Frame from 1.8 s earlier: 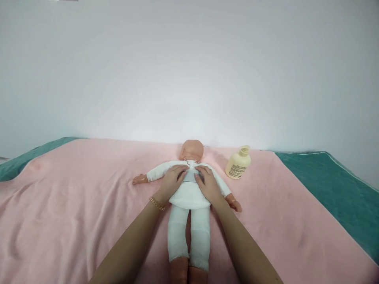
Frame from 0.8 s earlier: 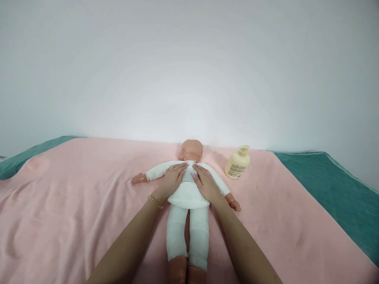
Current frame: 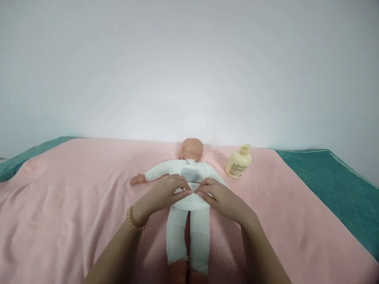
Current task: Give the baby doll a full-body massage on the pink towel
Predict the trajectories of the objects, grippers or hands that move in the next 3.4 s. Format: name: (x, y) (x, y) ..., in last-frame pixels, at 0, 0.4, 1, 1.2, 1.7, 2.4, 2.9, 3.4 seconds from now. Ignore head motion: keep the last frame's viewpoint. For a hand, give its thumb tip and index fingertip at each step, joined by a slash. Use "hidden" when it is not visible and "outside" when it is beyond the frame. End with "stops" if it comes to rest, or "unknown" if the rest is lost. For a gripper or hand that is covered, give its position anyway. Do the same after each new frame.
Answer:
left hand: (191, 190)/(191, 194) (194, 210)/(190, 211) (187, 200)/(190, 200) (186, 194)/(191, 193) (187, 187)/(190, 188) (187, 173)/(187, 169) (186, 173)/(188, 166) (186, 173)/(189, 165)
right hand: (200, 190)/(196, 197) (195, 200)/(196, 212) (194, 192)/(193, 203) (196, 186)/(194, 195) (196, 182)/(193, 190) (197, 171)/(194, 171) (196, 172)/(192, 169) (194, 172)/(191, 167)

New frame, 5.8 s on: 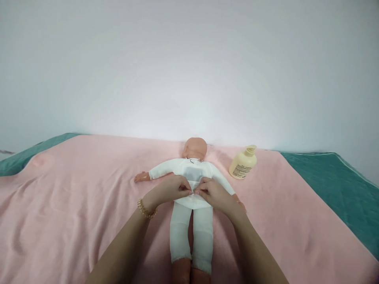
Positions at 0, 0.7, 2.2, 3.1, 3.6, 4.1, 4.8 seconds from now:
right hand: (198, 189)/(195, 197) (200, 181)/(197, 187) (198, 172)/(195, 168) (198, 172)/(195, 165) (205, 188)/(199, 185) (199, 198)/(201, 212) (201, 192)/(199, 205)

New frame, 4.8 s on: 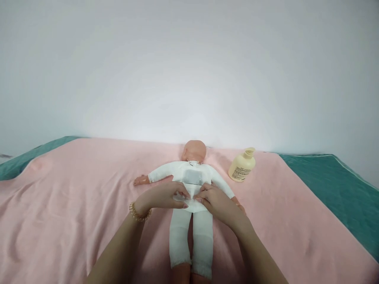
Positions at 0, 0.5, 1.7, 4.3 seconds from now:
left hand: (186, 204)/(190, 200) (189, 196)/(192, 191) (190, 175)/(191, 170) (192, 195)/(190, 199)
right hand: (200, 195)/(199, 208) (201, 189)/(194, 195) (198, 176)/(195, 170) (196, 194)/(195, 203)

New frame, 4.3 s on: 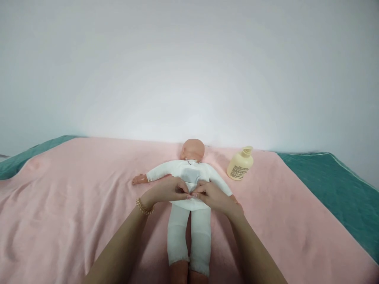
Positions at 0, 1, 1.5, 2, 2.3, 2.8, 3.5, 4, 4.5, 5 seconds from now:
left hand: (190, 193)/(189, 197) (189, 177)/(187, 182) (188, 172)/(191, 170) (189, 175)/(191, 168) (189, 175)/(192, 168) (188, 175)/(191, 168) (193, 214)/(197, 208) (194, 215)/(195, 209) (190, 203)/(193, 201) (189, 195)/(192, 193)
right hand: (194, 192)/(193, 201) (198, 178)/(195, 184) (196, 174)/(193, 171) (197, 173)/(195, 166) (195, 174)/(192, 168) (194, 174)/(193, 167) (199, 198)/(198, 208) (199, 201)/(200, 213) (199, 196)/(199, 208) (199, 190)/(195, 199)

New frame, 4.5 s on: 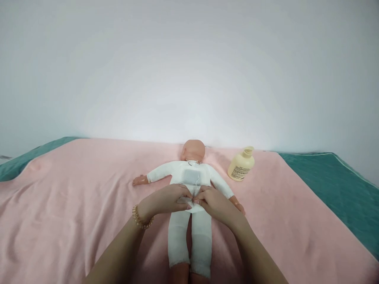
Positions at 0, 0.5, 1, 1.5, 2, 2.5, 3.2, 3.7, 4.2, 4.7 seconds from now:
left hand: (190, 205)/(194, 202) (190, 197)/(192, 194) (192, 190)/(193, 190) (187, 176)/(190, 173) (187, 175)/(189, 172) (186, 172)/(189, 169) (188, 173)/(190, 167) (186, 172)/(188, 165) (192, 207)/(190, 214) (191, 193)/(185, 199)
right hand: (199, 197)/(199, 209) (199, 191)/(195, 200) (200, 185)/(195, 192) (203, 176)/(198, 172) (200, 177)/(196, 173) (196, 177)/(194, 171) (195, 178)/(194, 168) (196, 177)/(197, 166) (196, 202)/(201, 215) (195, 194)/(195, 205)

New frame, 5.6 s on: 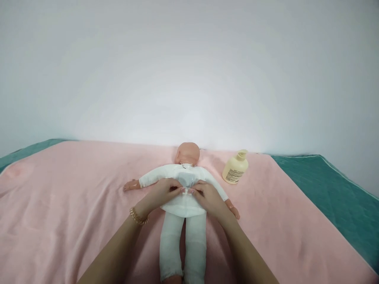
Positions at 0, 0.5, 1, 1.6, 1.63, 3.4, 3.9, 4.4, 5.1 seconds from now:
left hand: (184, 188)/(179, 196) (185, 181)/(185, 186) (181, 176)/(182, 171) stops
right hand: (192, 188)/(189, 196) (192, 181)/(190, 187) (192, 173)/(189, 173) (190, 174)/(188, 171) (189, 174)/(188, 171) (191, 203)/(199, 215) (190, 196)/(196, 209) (191, 191)/(188, 199) (192, 176)/(191, 184)

